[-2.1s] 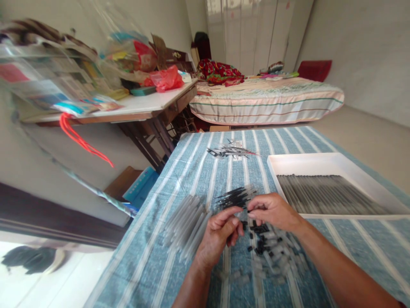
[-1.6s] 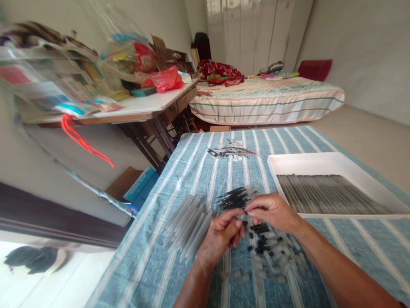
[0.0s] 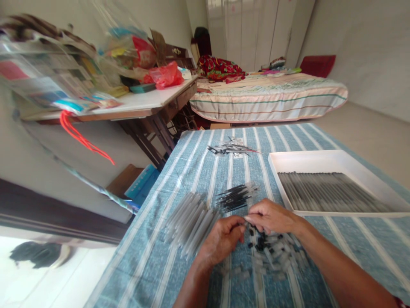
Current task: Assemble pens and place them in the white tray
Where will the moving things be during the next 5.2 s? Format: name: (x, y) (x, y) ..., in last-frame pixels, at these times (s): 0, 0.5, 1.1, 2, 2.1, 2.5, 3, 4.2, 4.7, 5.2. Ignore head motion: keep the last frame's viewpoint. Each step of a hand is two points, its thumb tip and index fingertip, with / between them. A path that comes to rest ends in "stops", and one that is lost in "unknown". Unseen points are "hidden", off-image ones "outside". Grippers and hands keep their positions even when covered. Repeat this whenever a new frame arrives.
translucent grey pen barrel: (243, 224) (242, 223) (242, 222) (241, 221) (241, 220) (242, 219) (231, 210) (223, 214) stops
small black pen plug: (247, 222) (245, 220) (245, 220) hidden hidden hidden (234, 201) (200, 201) stops
translucent pen cap: hidden hidden hidden hidden hidden hidden hidden (250, 227) (243, 221) (241, 217)
left hand: (246, 228)/(250, 236) (245, 225)/(248, 232) (244, 225)/(247, 233) (243, 224)/(247, 230) (244, 224)/(247, 227) (245, 224)/(248, 228) (236, 214)/(234, 219) (219, 204)/(217, 206) stops
right hand: (247, 218)/(260, 229) (245, 219)/(249, 222) (244, 218)/(251, 223) (245, 217)/(251, 222) (245, 217)/(252, 223) (247, 213)/(258, 222) (257, 202)/(260, 208) (253, 231)/(256, 229) (244, 226)/(247, 225) (240, 221)/(246, 224)

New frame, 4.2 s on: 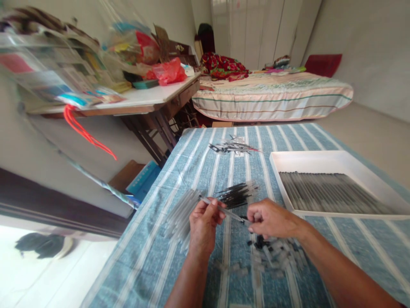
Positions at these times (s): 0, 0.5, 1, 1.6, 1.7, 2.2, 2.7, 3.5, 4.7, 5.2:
translucent grey pen barrel: (223, 210) (223, 211) (223, 209) (229, 207) (235, 206) (310, 187) (308, 188) hidden hidden hidden
small black pen plug: (201, 198) (201, 198) (201, 200) (212, 197) (218, 195) hidden hidden hidden hidden hidden
translucent pen cap: (249, 225) (243, 219) (241, 214) (240, 215) hidden hidden hidden hidden hidden hidden
left hand: (219, 200)/(217, 203) (219, 201)/(217, 204) (218, 201)/(217, 204) (233, 203)/(233, 207) (235, 204)/(234, 203) (239, 211)/(237, 211) (240, 214)/(237, 215) (235, 227)/(234, 232) (235, 219)/(241, 214) (218, 222)/(219, 226)
right hand: (252, 229)/(255, 227) (244, 224)/(247, 223) (240, 218)/(245, 221) (243, 217)/(243, 222) (250, 213)/(252, 218) (315, 190)/(317, 194) (310, 189)/(313, 195) (256, 219)/(260, 223) (251, 214)/(251, 218) (255, 220)/(254, 220)

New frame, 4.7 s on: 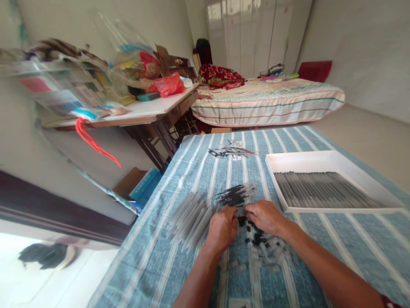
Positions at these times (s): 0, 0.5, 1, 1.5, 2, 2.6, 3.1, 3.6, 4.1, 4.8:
translucent grey pen barrel: hidden hidden (221, 211) (224, 213) (233, 216) (225, 206) (225, 207) (229, 211) (237, 214) (238, 216)
black ink refill: hidden (241, 218) (241, 205) (242, 207) (240, 210) hidden hidden hidden hidden hidden
left hand: (233, 219)/(239, 213) (217, 222)/(218, 226) (224, 214)/(225, 217) (228, 217)/(231, 217) (237, 219)/(238, 217) (229, 212)/(228, 199) (229, 212)/(229, 200) (232, 215)/(234, 204) (240, 219)/(241, 210) (241, 218)/(241, 215)
right hand: (249, 214)/(249, 218) (252, 219)/(252, 219) (258, 204)/(255, 203) (256, 203)/(256, 204) (250, 209)/(247, 212) (236, 266)/(242, 269) (249, 227)/(250, 230) (250, 235)/(251, 240) (245, 209)/(244, 209) (245, 210)/(241, 208)

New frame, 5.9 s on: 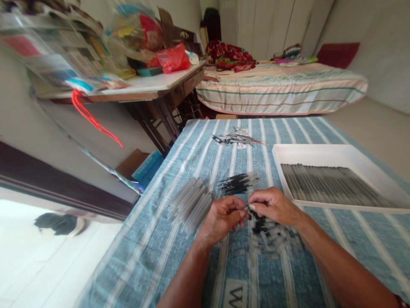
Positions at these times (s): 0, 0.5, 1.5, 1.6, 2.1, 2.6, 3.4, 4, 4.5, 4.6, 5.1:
translucent grey pen barrel: (244, 210) (245, 212) (243, 212) (244, 211) (245, 210) (244, 210) (224, 194) (216, 200) (206, 192) (204, 192) (202, 192)
small black pen plug: (248, 207) (248, 210) hidden hidden hidden hidden (225, 186) (204, 183) (190, 183) (185, 183) (181, 184)
left hand: (249, 213)/(246, 209) (250, 217)/(248, 214) (250, 217)/(250, 215) (249, 216)/(250, 213) (249, 217)/(247, 215) (247, 215)/(249, 214) (230, 195)/(227, 200) (217, 186)/(213, 188) (205, 184)/(205, 186) (199, 183)/(200, 186) (195, 183)/(196, 186)
right hand: (251, 207)/(252, 212) (249, 209)/(264, 220) (245, 207)/(255, 218) (245, 205)/(257, 217) (246, 203)/(258, 216) (245, 204)/(255, 213) (248, 223)/(248, 226) (252, 196)/(250, 195) (258, 198)/(257, 199) (261, 200)/(260, 203) (261, 205)/(261, 210)

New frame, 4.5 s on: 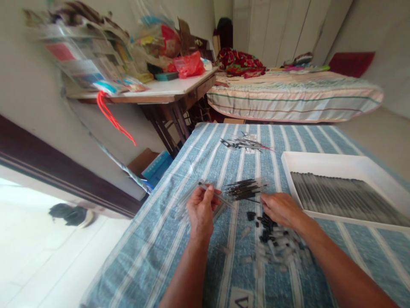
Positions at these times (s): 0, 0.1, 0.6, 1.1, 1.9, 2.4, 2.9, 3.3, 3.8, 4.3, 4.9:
translucent grey pen barrel: (215, 194) (213, 194) (211, 193) (215, 195) (219, 199) (222, 202) (225, 202) (228, 202) (235, 198) (315, 176) (328, 189)
small black pen plug: (200, 184) (196, 184) (192, 184) (198, 183) (201, 183) (203, 183) (206, 184) (208, 185) (220, 184) (303, 156) hidden
translucent pen cap: hidden hidden hidden hidden (242, 225) (239, 220) (240, 215) (242, 213) (246, 209) hidden hidden
left hand: (215, 186)/(214, 188) (209, 185)/(210, 188) (205, 184)/(205, 187) (212, 186)/(212, 189) (213, 186)/(214, 192) (215, 187)/(216, 193) (219, 188)/(219, 193) (222, 189)/(222, 196) (236, 191)/(236, 197) (246, 201)/(240, 201) (249, 210)/(244, 215)
right hand: (266, 204)/(265, 206) (269, 206)/(268, 210) (269, 212)/(270, 216) (259, 212)/(258, 215) (246, 230)/(249, 228) (241, 226)/(246, 224) (240, 218)/(245, 221) (243, 216)/(247, 221) (245, 210)/(247, 216) (320, 186)/(319, 190) (325, 193)/(328, 198)

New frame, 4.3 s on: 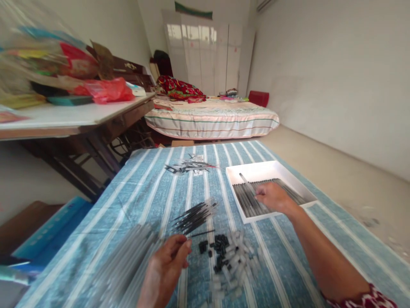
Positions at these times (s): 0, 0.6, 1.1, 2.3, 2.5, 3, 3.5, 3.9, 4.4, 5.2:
translucent grey pen barrel: (252, 189) (264, 197) hidden hidden hidden hidden hidden hidden hidden hidden
black ink refill: (202, 233) (202, 233) (202, 233) (202, 241) (203, 244) (202, 229) (198, 239) (191, 241) hidden hidden
translucent grey pen barrel: hidden hidden hidden hidden hidden (180, 244) (182, 253) (185, 248) (174, 240) (189, 244)
left hand: (194, 241)/(191, 243) (200, 250)/(196, 259) (182, 282)/(187, 279) (170, 262)/(173, 262) (170, 264)/(173, 264) (184, 245)/(188, 246) (184, 254)/(191, 256) (189, 249)/(193, 246) (176, 244)/(177, 238) (189, 250)/(192, 247)
right hand: (257, 197)/(257, 201) (263, 201)/(266, 205) (257, 212)/(261, 218) (211, 239)/(213, 243) (213, 241)/(214, 244) (215, 224)/(217, 228) (214, 227)/(214, 234) (200, 237)/(198, 240) (209, 250)/(210, 254) (198, 239)/(200, 236)

